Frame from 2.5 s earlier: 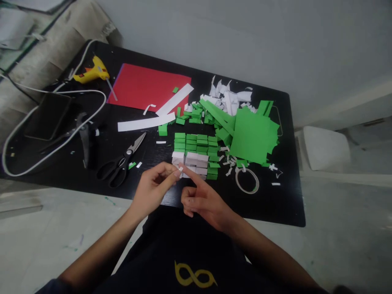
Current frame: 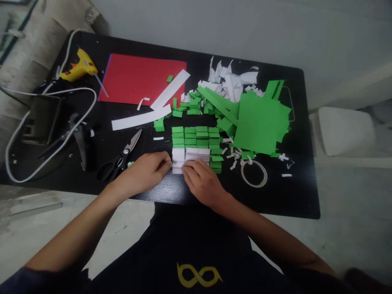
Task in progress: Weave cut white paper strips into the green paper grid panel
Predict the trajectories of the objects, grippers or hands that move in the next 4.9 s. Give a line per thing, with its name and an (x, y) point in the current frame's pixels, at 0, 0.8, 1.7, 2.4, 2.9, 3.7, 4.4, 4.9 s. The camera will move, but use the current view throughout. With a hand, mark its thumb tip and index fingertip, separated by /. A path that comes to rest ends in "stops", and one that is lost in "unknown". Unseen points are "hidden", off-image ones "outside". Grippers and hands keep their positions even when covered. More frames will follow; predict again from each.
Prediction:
small white tape strip: (172, 164) (178, 163) (181, 166) (180, 166) (180, 168) (176, 170) stops
left hand: (172, 163)/(167, 170) (174, 166)/(170, 161) (178, 165)/(171, 174) (178, 166)/(172, 173) (177, 167)/(172, 173) (174, 169)/(165, 170) (171, 174)/(174, 173) (167, 172)/(166, 175)
right hand: (185, 171)/(179, 173) (184, 167)/(179, 164) (185, 173)/(180, 173) (183, 173)/(176, 173) (185, 175)/(177, 175) stops

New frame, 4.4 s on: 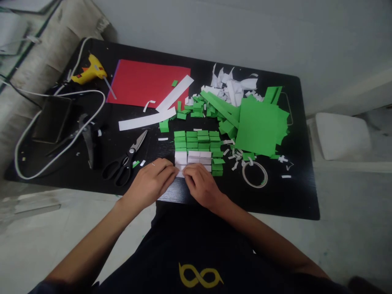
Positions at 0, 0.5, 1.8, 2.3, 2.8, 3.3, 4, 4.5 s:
left hand: (175, 173)/(178, 172) (172, 171)/(170, 174) (180, 176)/(179, 180) (180, 178)/(182, 179) (181, 175)/(179, 178) (177, 177)/(177, 173) stops
right hand: (187, 175)/(179, 176) (187, 173)/(179, 174) (183, 175)/(182, 178) (184, 173)/(183, 178) (199, 166)/(198, 170) (276, 148)/(274, 143) (187, 175)/(183, 172) (186, 178)/(185, 175)

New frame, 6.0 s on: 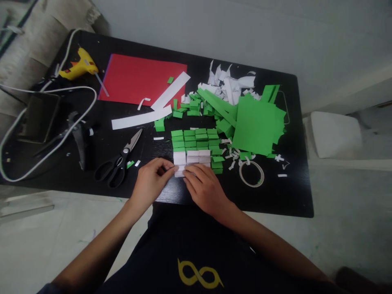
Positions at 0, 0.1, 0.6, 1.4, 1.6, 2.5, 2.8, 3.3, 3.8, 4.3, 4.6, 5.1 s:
black-handled scissors: (120, 158) (120, 158) (120, 158) (120, 158) (122, 156) (119, 143) (128, 146) (165, 155) (171, 159) (183, 165) (187, 172) (188, 180)
roll of white tape: (251, 173) (251, 173) (251, 173) (251, 173) (252, 174) (264, 167) (266, 165) (260, 165) (277, 157) (281, 159) (260, 181) (247, 192)
left hand: (176, 168)/(173, 169) (176, 168)/(173, 170) (176, 166)/(173, 169) (161, 180)/(169, 178) (118, 169)/(115, 163) (116, 167)/(109, 160) (133, 168)/(122, 162) (167, 179)/(155, 175) (174, 179)/(163, 178) (183, 184)/(169, 187) (187, 191)/(168, 193) (184, 198)/(167, 196)
right hand: (187, 178)/(180, 174) (186, 179)/(179, 173) (187, 177)/(178, 173) (235, 173)/(232, 166) (247, 179)/(251, 157) (256, 174)/(266, 146) (257, 172)/(265, 145) (258, 165)/(262, 142) (264, 162)/(285, 141) (266, 170)/(294, 144) (244, 194)/(260, 159) (235, 205)/(237, 171)

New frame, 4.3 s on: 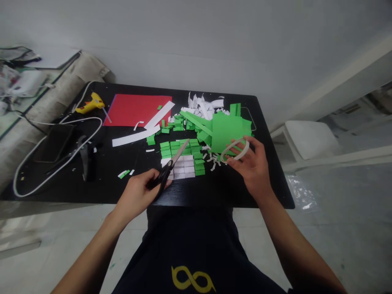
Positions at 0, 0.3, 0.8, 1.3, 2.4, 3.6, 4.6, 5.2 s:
black-handled scissors: (168, 167) (172, 172) (172, 178) (166, 179) (137, 168) (123, 168) stops
roll of white tape: (235, 150) (219, 166) (208, 173) (204, 182) (220, 182) (232, 178) stops
left hand: (169, 182)/(157, 187) (172, 188)/(157, 191) (169, 194)/(155, 194) (157, 192)/(150, 195) (131, 183)/(129, 184) (166, 179)/(166, 185) (164, 177)/(167, 179) (166, 176)/(167, 177)
right hand: (228, 160)/(244, 140) (212, 180)/(219, 151) (204, 188)/(202, 161) (203, 190)/(197, 163) (217, 193)/(208, 174) (167, 216)/(167, 169) (172, 172)/(167, 173) (175, 174)/(167, 172)

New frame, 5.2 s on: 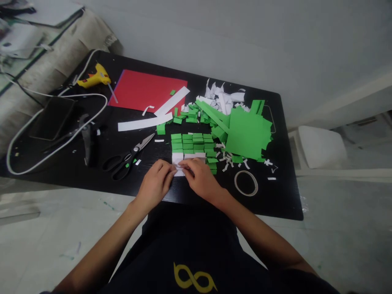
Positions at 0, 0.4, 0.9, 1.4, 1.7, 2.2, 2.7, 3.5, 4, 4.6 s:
right hand: (184, 169)/(176, 167) (179, 168)/(174, 168) (181, 168)/(177, 169) (181, 168)/(178, 170) (181, 168)/(178, 170) (180, 169)/(177, 172) (177, 171)/(176, 171) (178, 171)/(174, 174) stops

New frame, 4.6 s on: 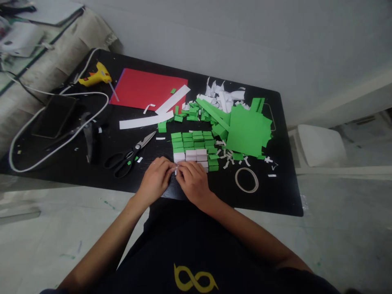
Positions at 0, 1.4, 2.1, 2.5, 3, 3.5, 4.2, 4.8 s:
right hand: (178, 168)/(174, 172) (179, 168)/(175, 170) (179, 168)/(175, 170) (180, 168)/(175, 170) (179, 168)/(176, 170) (181, 168)/(177, 169) (242, 155)/(239, 153) (185, 170)/(180, 168)

